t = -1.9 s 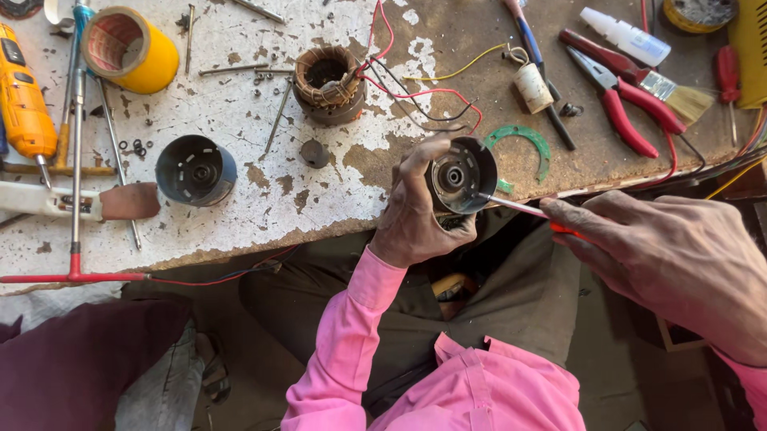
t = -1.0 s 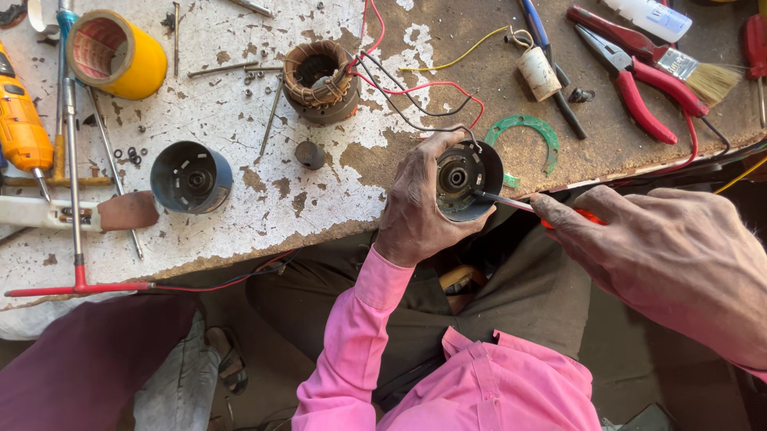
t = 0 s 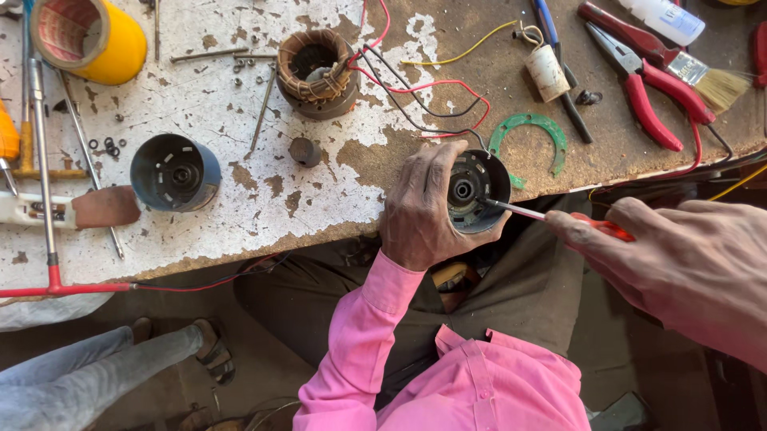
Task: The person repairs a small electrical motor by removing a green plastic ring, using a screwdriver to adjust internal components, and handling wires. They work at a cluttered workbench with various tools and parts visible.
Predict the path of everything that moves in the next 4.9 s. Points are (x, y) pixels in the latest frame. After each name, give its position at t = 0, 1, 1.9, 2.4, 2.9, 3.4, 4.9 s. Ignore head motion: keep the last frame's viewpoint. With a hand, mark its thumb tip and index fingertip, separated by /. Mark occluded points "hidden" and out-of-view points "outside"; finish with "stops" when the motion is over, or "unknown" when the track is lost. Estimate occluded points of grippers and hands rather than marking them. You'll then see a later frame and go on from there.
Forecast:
dark round metal motor housing: (473, 192) (476, 189) (475, 185) (469, 198) (462, 216) (466, 215) (465, 209)
screwdriver with orange-red handle: (558, 220) (568, 206) (557, 212) (531, 232) (512, 242) (521, 249) (528, 258)
left hand: (508, 205)/(461, 138) (503, 210)/(472, 136) (494, 199)/(463, 134) (499, 218)/(450, 158) (494, 235)/(454, 177) (496, 229)/(453, 178) (493, 227)/(449, 169)
right hand: (602, 262)/(556, 209) (591, 244)/(544, 186) (591, 256)/(549, 203) (542, 264)/(532, 218) (521, 280)/(512, 232) (519, 275)/(519, 230) (530, 286)/(531, 238)

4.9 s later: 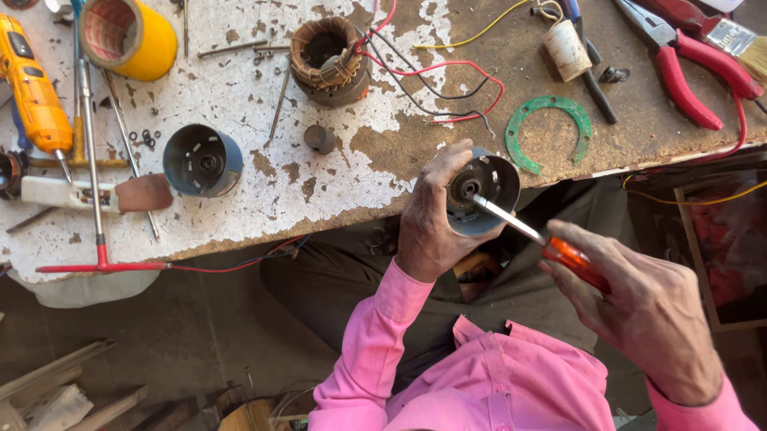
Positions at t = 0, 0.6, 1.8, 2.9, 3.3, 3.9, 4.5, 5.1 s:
dark round metal motor housing: (481, 194) (479, 180) (463, 161) (462, 173) (462, 170) (470, 162) (467, 172) (463, 167)
screwdriver with orange-red handle: (546, 244) (539, 237) (565, 235) (523, 218) (525, 221) (521, 192) (534, 216) (529, 212)
left hand: (511, 213)/(462, 152) (493, 207)/(458, 141) (488, 193)/(447, 120) (497, 196)/(450, 121) (504, 191)/(447, 120) (496, 200)/(473, 106) (492, 202)/(465, 123) (496, 192)/(461, 116)
right hand: (548, 274)/(550, 223) (554, 267)/(544, 217) (578, 265)/(570, 212) (555, 253)/(523, 196) (562, 264)/(527, 201) (551, 227)/(531, 198) (597, 261)/(530, 207) (577, 249)/(515, 196)

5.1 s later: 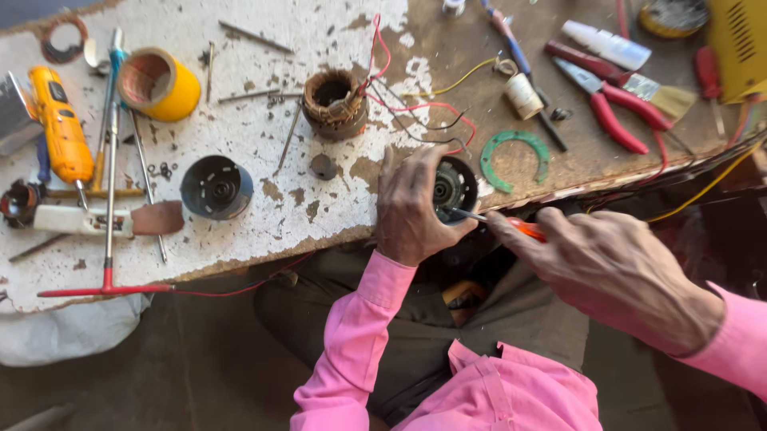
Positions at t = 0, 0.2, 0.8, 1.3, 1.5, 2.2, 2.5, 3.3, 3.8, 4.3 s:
dark round metal motor housing: (447, 190) (444, 185) (444, 188) (444, 190) (444, 190) (452, 199) (451, 194) (442, 182) (156, 198) (157, 175)
screwdriver with orange-red handle: (506, 224) (505, 213) (519, 196) (521, 187) (517, 191) (529, 217) (512, 191) (517, 121) (539, 113) (537, 116)
left hand: (476, 213)/(443, 146) (480, 209)/(441, 139) (480, 223)/(458, 164) (469, 222)/(445, 164) (473, 221)/(440, 167) (470, 216)/(447, 157) (475, 206)/(444, 148) (474, 203)/(448, 162) (203, 193)/(136, 178) (224, 187)/(168, 172)
right hand: (549, 253)/(492, 210) (519, 237)/(490, 203) (542, 210)/(504, 184) (580, 210)/(509, 179) (578, 218)/(508, 182) (582, 241)/(513, 208) (544, 231)/(514, 183) (517, 138)/(523, 118) (533, 130)/(524, 131) (532, 134)/(545, 122)

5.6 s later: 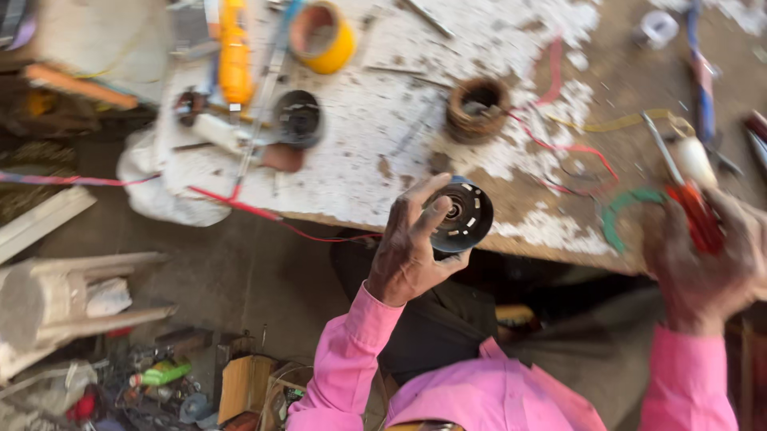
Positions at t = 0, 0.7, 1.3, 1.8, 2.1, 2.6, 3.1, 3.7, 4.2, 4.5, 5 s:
dark round metal motor housing: (457, 217) (506, 229) (516, 219) (541, 230) (535, 237) (534, 220) (523, 230) (522, 233) (518, 233) (520, 227) (522, 228)
screwdriver with orange-red handle: (681, 188) (669, 192) (716, 230) (619, 286) (599, 287) (594, 280) (592, 283) (581, 278) (590, 258) (597, 279) (590, 272)
left hand: (465, 241)/(441, 193) (525, 258)/(505, 169) (516, 243)/(527, 168) (526, 267)/(569, 192) (521, 291)/(557, 194) (542, 261)/(546, 179) (529, 275)/(539, 190) (545, 258)/(527, 190) (546, 259)/(506, 189) (549, 257)/(511, 190) (550, 253)/(511, 187)
right hand: (675, 217)/(703, 205) (645, 219)/(689, 198) (691, 258)/(723, 234) (638, 326)/(627, 280) (610, 318)/(605, 279) (597, 308)/(601, 270) (597, 313)/(598, 272) (598, 326)/(574, 259) (596, 302)/(581, 247) (612, 322)/(599, 264) (606, 322)/(587, 257)

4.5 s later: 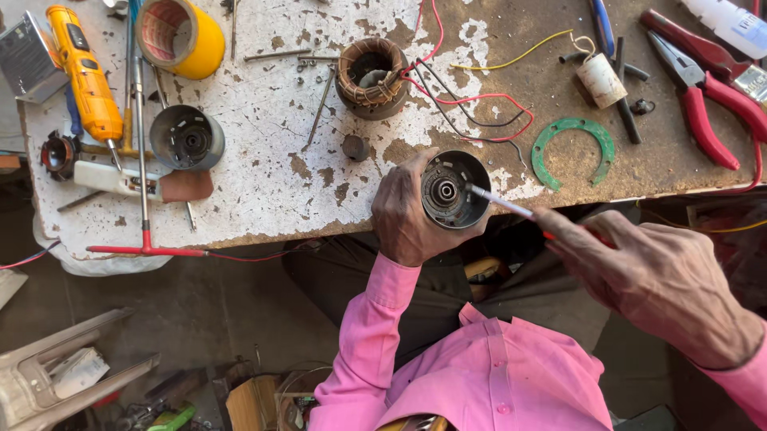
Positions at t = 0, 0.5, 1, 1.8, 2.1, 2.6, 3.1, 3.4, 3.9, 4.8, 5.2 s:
dark round metal motor housing: (454, 189) (455, 189) (460, 189) (464, 180) (463, 173) (459, 170) (460, 171) (451, 163) (451, 164) (451, 173) (455, 171)
screwdriver with orange-red handle: (542, 220) (533, 215) (532, 225) (524, 206) (513, 199) (537, 209) (527, 199) (540, 194) (530, 220) (513, 213) (508, 208)
left hand: (492, 211)/(434, 153) (491, 206)/(433, 149) (493, 203)/(439, 152) (458, 150)/(472, 139) (445, 139)/(461, 126) (444, 150)/(448, 125) (440, 149)/(447, 128) (425, 145)/(442, 121) (432, 157)/(428, 125) (437, 153)/(440, 132) (432, 145)/(439, 129)
right hand: (566, 259)/(538, 206) (560, 261)/(526, 201) (537, 253)/(528, 212) (536, 237)/(523, 194) (524, 231)/(512, 189) (546, 236)/(538, 196) (534, 226)/(527, 188) (545, 209)/(538, 182) (538, 249)/(529, 209) (519, 244)/(503, 196) (521, 239)/(503, 199)

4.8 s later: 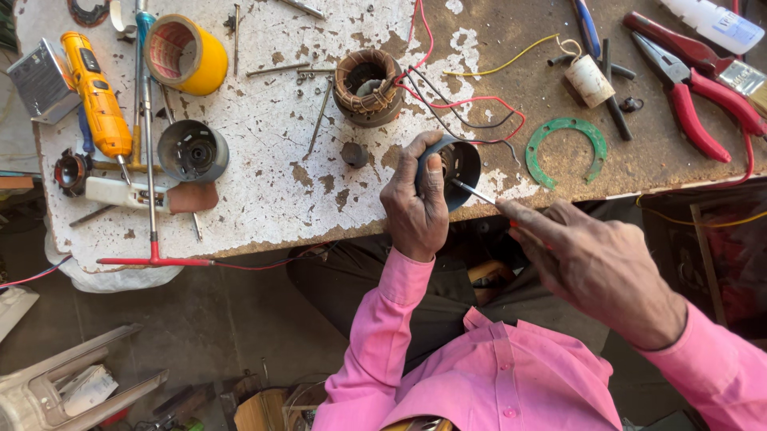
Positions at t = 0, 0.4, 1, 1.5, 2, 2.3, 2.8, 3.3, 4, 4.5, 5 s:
screwdriver with orange-red handle: (511, 212) (505, 208) (527, 212) (533, 210) (528, 209) (530, 215) (510, 221) (527, 229) (476, 140) (466, 145) (525, 210)
left hand: (433, 156)/(435, 136) (428, 149)/(435, 133) (433, 150)/(441, 136) (435, 151)/(443, 135) (430, 150)/(443, 133) (431, 155)/(442, 136) (428, 161)/(433, 137) (424, 158)/(425, 138) (448, 151)/(431, 122) (437, 149)/(431, 125) (437, 160)/(425, 126)
right hand: (518, 242)/(500, 196) (521, 238)/(500, 199) (567, 250)/(519, 199) (583, 252)/(525, 200) (557, 251)/(520, 200) (543, 250)/(520, 201) (516, 251)/(504, 208) (509, 241)/(525, 206) (459, 171)/(485, 140) (459, 179)/(470, 131) (528, 235)/(529, 191)

